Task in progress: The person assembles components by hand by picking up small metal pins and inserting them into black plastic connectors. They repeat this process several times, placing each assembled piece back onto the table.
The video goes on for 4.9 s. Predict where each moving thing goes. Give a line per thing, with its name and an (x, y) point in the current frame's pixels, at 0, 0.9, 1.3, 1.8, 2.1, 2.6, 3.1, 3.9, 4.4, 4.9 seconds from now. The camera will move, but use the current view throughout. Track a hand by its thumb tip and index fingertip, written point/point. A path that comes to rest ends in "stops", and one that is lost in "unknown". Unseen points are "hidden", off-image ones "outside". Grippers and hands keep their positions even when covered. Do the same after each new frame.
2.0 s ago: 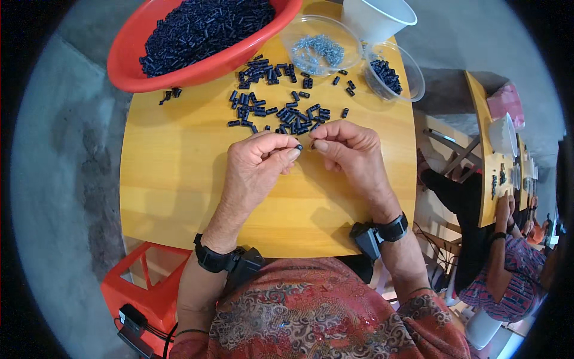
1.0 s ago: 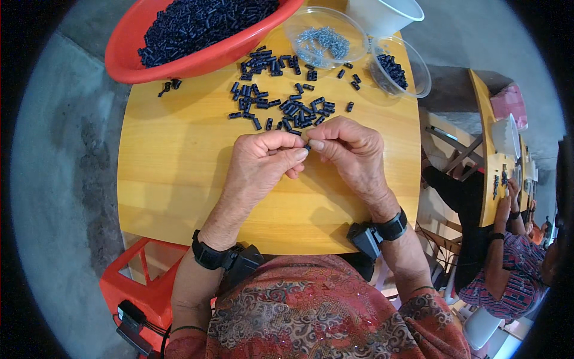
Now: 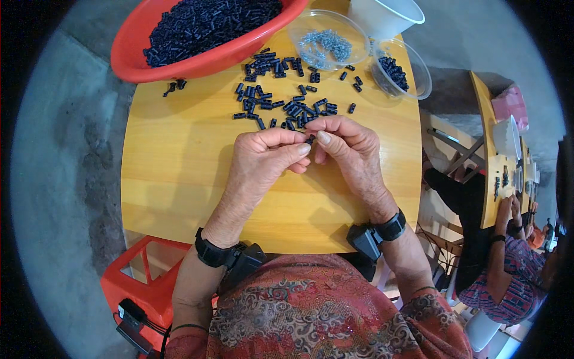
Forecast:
black plastic connector: (310, 139) (311, 151) (310, 157) (309, 158) (321, 165) hidden hidden hidden hidden (323, 168)
left hand: (304, 147)/(305, 142) (311, 160)/(310, 154) (306, 161)/(304, 153) (307, 164)/(304, 157) (314, 170)/(314, 164) (317, 170)/(315, 160) (316, 171)/(310, 160) (317, 171)/(311, 159) (312, 175)/(312, 166) (314, 174)/(313, 168)
right hand: (317, 136)/(310, 134) (316, 150)/(317, 150) (317, 159)/(320, 154) (317, 160)/(319, 154) (341, 109)/(325, 108) (287, 122)/(280, 118) (272, 143)/(273, 133) (270, 153)/(270, 135) (287, 132)/(279, 130) (342, 94)/(299, 109)

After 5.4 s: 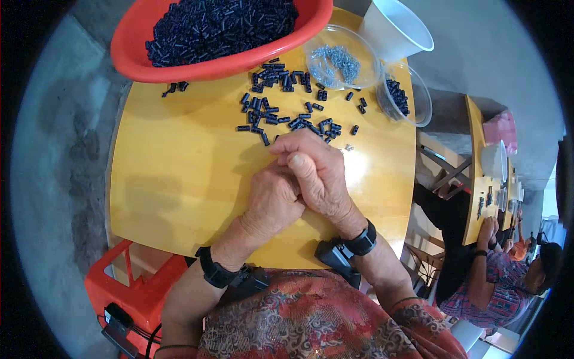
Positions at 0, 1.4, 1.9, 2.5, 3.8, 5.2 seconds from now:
bunch of black plastic connectors: (278, 76) (278, 76) (278, 76) (291, 75) (297, 78) (303, 79)
left hand: (314, 189)/(310, 183) (278, 156)/(277, 153) (263, 100)/(270, 82) (281, 125)/(288, 103) (281, 95)/(288, 77) (299, 100)/(300, 79)
right hand: (291, 155)/(278, 150) (370, 157)/(372, 137) (387, 124)/(388, 114) (370, 130)/(369, 123) (364, 124)/(362, 118) (364, 124)/(362, 119)

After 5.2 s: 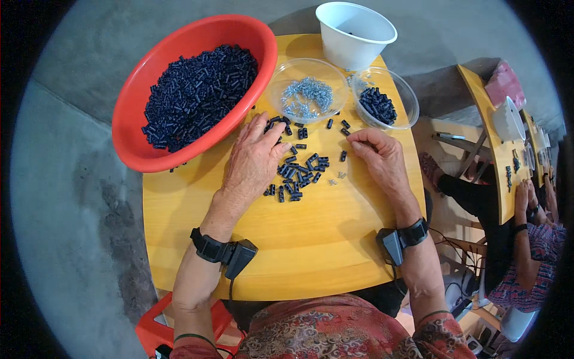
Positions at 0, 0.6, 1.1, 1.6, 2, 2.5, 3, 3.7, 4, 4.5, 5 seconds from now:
bunch of black plastic connectors: (280, 125) (285, 130) (283, 128) (282, 126) (293, 133) (296, 140) (275, 140) (270, 141) stops
left hand: (283, 146)/(279, 124) (279, 119)/(271, 110) (286, 128)/(277, 110) (282, 125)/(272, 107) (292, 139)/(289, 121) (291, 149)/(292, 130) (252, 154)/(252, 138) (279, 176)/(283, 166) (285, 190)/(292, 182) (288, 196)/(289, 189) (291, 203)/(294, 190)
right hand: (353, 145)/(351, 141) (352, 144)/(350, 139) (351, 146)/(349, 141) (351, 144)/(348, 139) (351, 143)/(348, 139) (351, 143)/(348, 139) (353, 145)/(350, 140) (345, 184)/(342, 172) (340, 185)/(336, 178) (342, 174)/(341, 170) (321, 204)/(315, 199)

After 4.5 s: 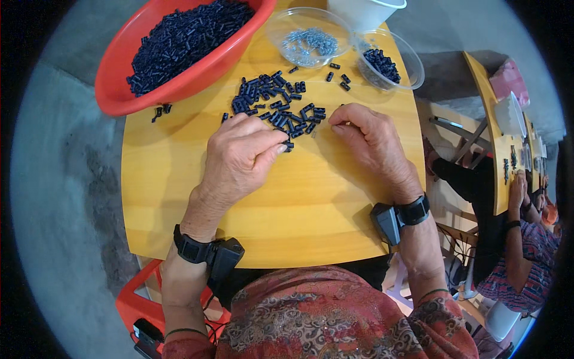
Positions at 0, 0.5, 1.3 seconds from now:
right hand: (341, 129)/(339, 124) (315, 160)/(308, 153) (315, 156)/(311, 150)

